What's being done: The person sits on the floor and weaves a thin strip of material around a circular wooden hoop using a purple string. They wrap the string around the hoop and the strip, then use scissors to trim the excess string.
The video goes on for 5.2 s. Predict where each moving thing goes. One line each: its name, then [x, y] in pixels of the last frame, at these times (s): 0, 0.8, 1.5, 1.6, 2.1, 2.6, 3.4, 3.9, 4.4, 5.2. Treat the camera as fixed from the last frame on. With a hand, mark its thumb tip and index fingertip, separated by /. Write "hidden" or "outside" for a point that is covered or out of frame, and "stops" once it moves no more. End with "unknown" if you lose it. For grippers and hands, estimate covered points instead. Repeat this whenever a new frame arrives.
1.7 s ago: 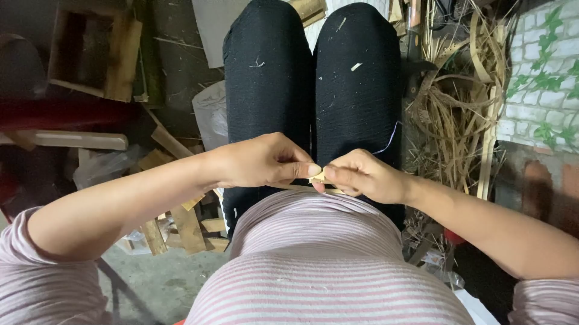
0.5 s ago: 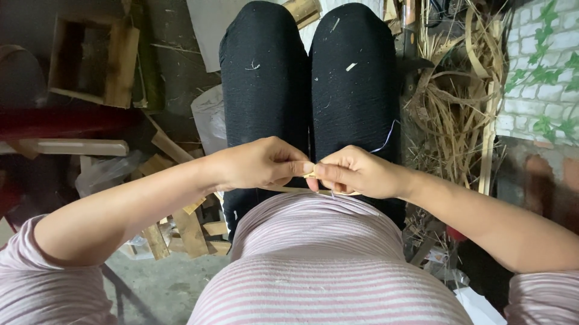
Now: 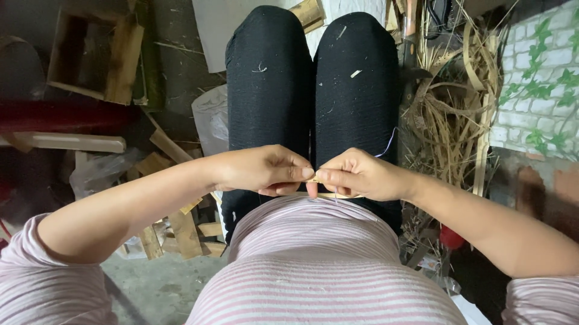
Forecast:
thin bamboo strip: [327, 195] [320, 193] hidden hidden hidden [344, 70] [314, 68] [301, 70] [277, 92] [245, 122]
curved hooked knife: [412, 75] [412, 75] [412, 75] [412, 75] [399, 118] [411, 113] [348, 77] [293, 117] [272, 136] [291, 128]
purple string: [388, 146] [362, 169] hidden hidden hidden hidden hidden hidden hidden hidden
left hand: [311, 172]/[308, 198] [282, 118]/[289, 141] unknown
right hand: [312, 174]/[338, 196] [414, 117]/[389, 162] [419, 87]/[407, 89] [392, 78]/[382, 82] [389, 143]/[407, 137] [396, 143]/[405, 142] [367, 145]/[349, 121] [321, 173]/[327, 140] [304, 192]/[313, 155] [320, 177]/[333, 149]

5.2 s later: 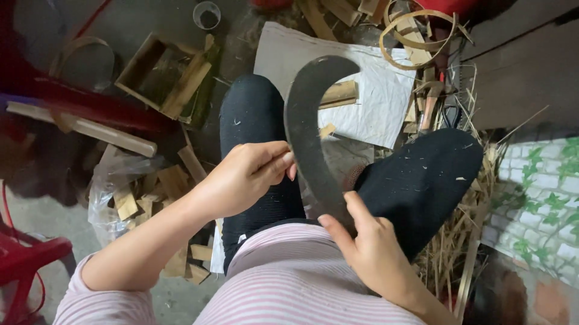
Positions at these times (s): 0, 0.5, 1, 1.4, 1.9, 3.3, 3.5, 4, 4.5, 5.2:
thin bamboo strip: [289, 157] [124, 222] [253, 195] [286, 188] [329, 252] [329, 242] [332, 244] [327, 243] [329, 245] [331, 247]
curved hooked knife: [317, 172] [484, 203] [426, 204] [399, 204] [424, 190] stops
left hand: [290, 155]/[287, 181] [131, 84]/[164, 77] unknown
right hand: [330, 218]/[345, 198] [464, 216]/[467, 226] [390, 231]/[393, 229] [409, 223]/[406, 217] [446, 202]/[410, 208] [349, 200]/[335, 192] [347, 195]/[339, 196] [344, 190]/[350, 200] [352, 198]/[342, 192] [357, 201]/[345, 194]

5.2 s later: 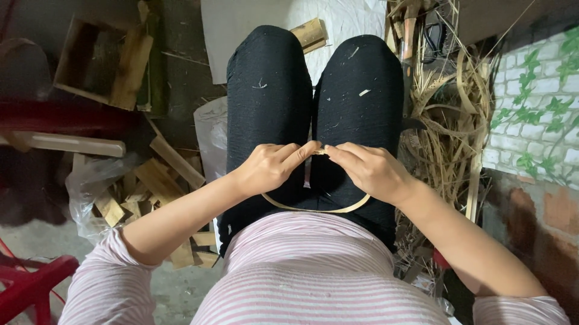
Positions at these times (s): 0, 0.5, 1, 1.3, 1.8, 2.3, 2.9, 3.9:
left hand: [300, 154]/[317, 140] [292, 148]/[309, 132] [292, 152]/[310, 137] [302, 155]/[317, 140] [302, 155]/[319, 141] [305, 149]/[318, 138] [313, 154]/[316, 139] [317, 157]/[313, 158]
right hand: [336, 155]/[322, 150] [341, 156]/[323, 149] [344, 152]/[327, 142] [344, 155]/[326, 147] [342, 158]/[325, 151] [331, 153]/[321, 144] [329, 155]/[321, 147] [333, 158]/[330, 160]

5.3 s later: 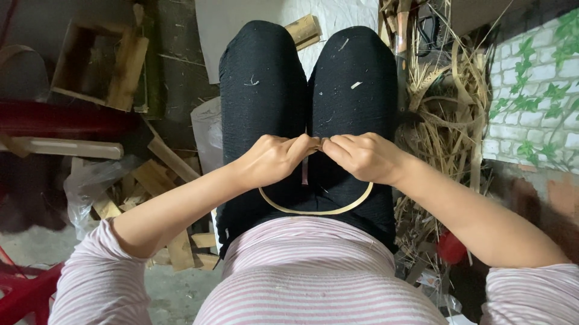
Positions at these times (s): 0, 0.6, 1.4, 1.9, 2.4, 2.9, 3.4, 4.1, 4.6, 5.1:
thin bamboo strip: [315, 213] [309, 210] [320, 190] [325, 187] [323, 191] [321, 183] [305, 206] [313, 205] stops
purple string: hidden hidden hidden hidden hidden [422, 114] [330, 138] [325, 152] [341, 163] [359, 186]
left hand: [313, 147]/[312, 145] [321, 155]/[306, 180] [274, 144]/[271, 168] [262, 134]/[262, 159] [264, 137]/[267, 163] [296, 139]/[290, 166] [304, 163]/[293, 190] [313, 166]/[299, 193] [311, 165]/[303, 191] [312, 169]/[304, 195]
right hand: [330, 148]/[322, 143] [331, 163]/[328, 162] [466, 117]/[461, 118] [383, 149]/[382, 144] [408, 122]/[406, 122] [433, 141]/[420, 134] [330, 138]/[327, 131] [335, 147]/[334, 152] [318, 161]/[323, 172] [318, 174]/[322, 178]

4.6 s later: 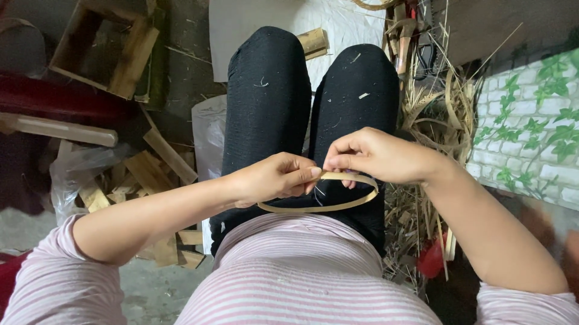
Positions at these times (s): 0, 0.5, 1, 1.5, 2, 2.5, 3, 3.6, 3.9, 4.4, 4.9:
purple string: [349, 172] [363, 195] [358, 180] [385, 205] [334, 193] [358, 183] [372, 158] [331, 154] [330, 194] [315, 197] [330, 167]
right hand: [328, 168]/[331, 179] [325, 181]/[327, 184] [322, 172]/[316, 159] [324, 167]/[313, 162] [352, 189]/[344, 168] [367, 194]/[340, 176] [372, 154]/[353, 151] [342, 154]/[348, 166] [335, 177]/[336, 185] [324, 175]/[328, 178] [323, 181]/[324, 184]

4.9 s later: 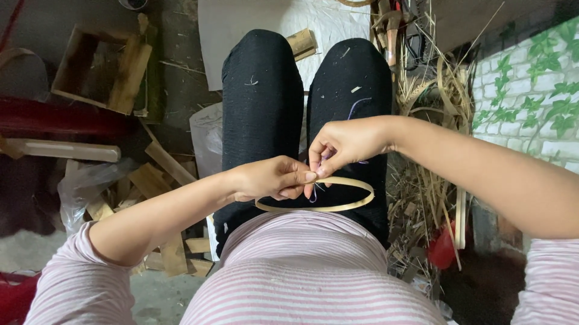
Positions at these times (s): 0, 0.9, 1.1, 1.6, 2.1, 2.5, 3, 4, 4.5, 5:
thin bamboo strip: [315, 209] [315, 212] [314, 212] [312, 213] [313, 213] [315, 210] [317, 206] [314, 210] [302, 210] [311, 210]
purple string: [324, 161] [328, 159] [338, 130] [335, 169] [300, 199] [301, 204] [312, 193] [300, 146] [310, 193] [318, 189]
right hand: [318, 175]/[319, 178] [321, 169]/[326, 171] [324, 172]/[328, 174] [331, 206]/[319, 204] [339, 238]/[332, 209] [338, 164]/[331, 160] [305, 206]/[303, 201] [297, 116]/[300, 130] [317, 215]/[311, 224] [336, 206]/[329, 206]

